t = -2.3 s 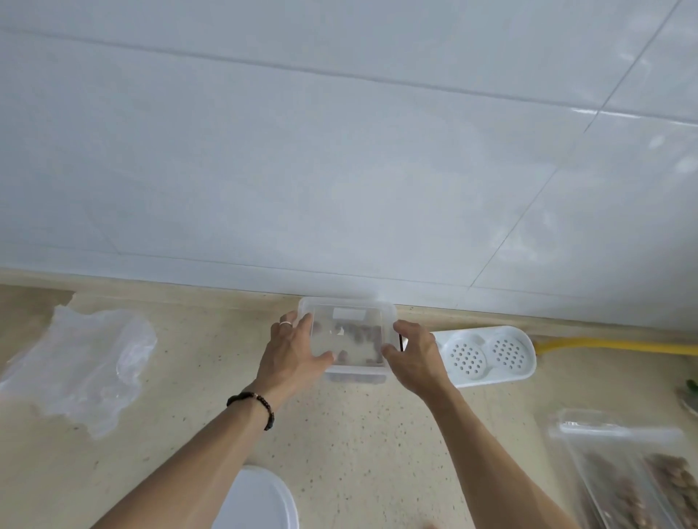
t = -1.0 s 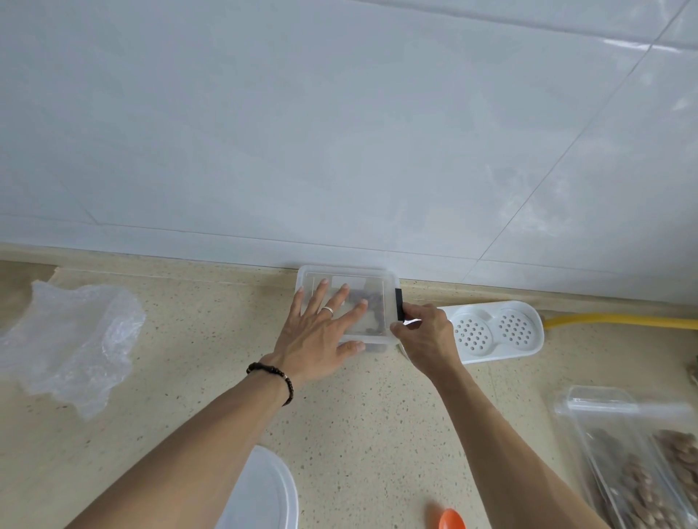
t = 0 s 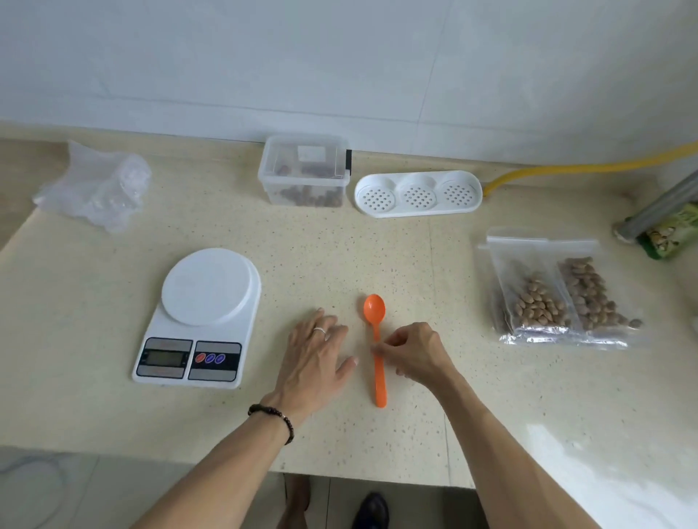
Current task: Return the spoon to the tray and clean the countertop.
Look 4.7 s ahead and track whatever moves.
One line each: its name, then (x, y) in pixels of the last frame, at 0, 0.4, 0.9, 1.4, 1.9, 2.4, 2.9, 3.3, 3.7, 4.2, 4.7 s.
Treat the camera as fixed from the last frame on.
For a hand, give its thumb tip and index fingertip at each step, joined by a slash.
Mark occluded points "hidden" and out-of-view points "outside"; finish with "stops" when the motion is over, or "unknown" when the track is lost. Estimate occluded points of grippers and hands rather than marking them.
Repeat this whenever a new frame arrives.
orange plastic spoon: (377, 344) (387, 297) (410, 202) (427, 197) (419, 204) stops
crumpled translucent plastic bag: (98, 185) (98, 185) (98, 185) (98, 185) (98, 185) (98, 185) (98, 185) (98, 185) (91, 189) (62, 214) outside
left hand: (353, 357)/(342, 334) (368, 337)/(354, 332) (370, 235)/(367, 230) (396, 204)/(393, 204) (389, 205)/(388, 205) (358, 187)/(357, 178) (172, 195)/(161, 181) (111, 208)/(82, 175) (110, 211)/(82, 171) (46, 231)/(40, 225) outside
right hand: (377, 345)/(388, 358) (381, 303)/(381, 316) (416, 212)/(410, 219) (425, 191)/(421, 192) (422, 195)/(417, 197) (403, 183)/(407, 163) (219, 165)/(219, 134) (119, 179)/(121, 153) (141, 190)/(127, 191) (79, 208)/(59, 176) outside

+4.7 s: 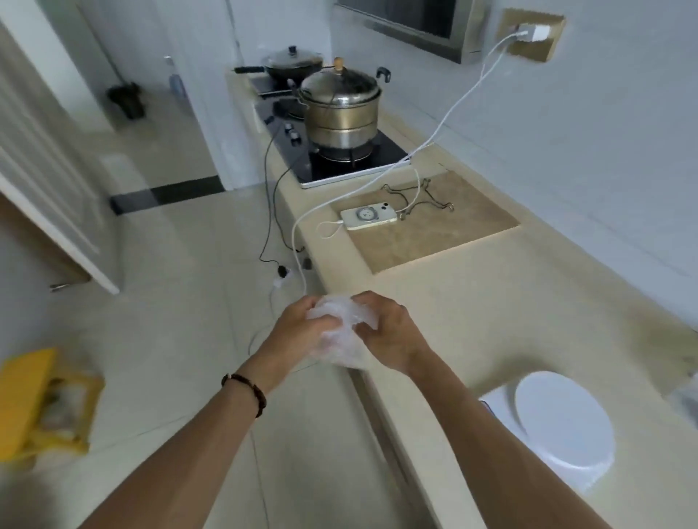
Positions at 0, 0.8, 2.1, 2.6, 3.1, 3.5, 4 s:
crumpled translucent plastic bag: (340, 328) outside outside outside hidden hidden hidden
left hand: (343, 317)/(339, 310) outside outside outside (115, 347)/(125, 292) (387, 377)/(396, 316) (466, 431)/(489, 386)
right hand: (361, 328)/(350, 304) outside outside outside (143, 311)/(182, 265) (433, 362)/(469, 333) (501, 475)/(532, 472)

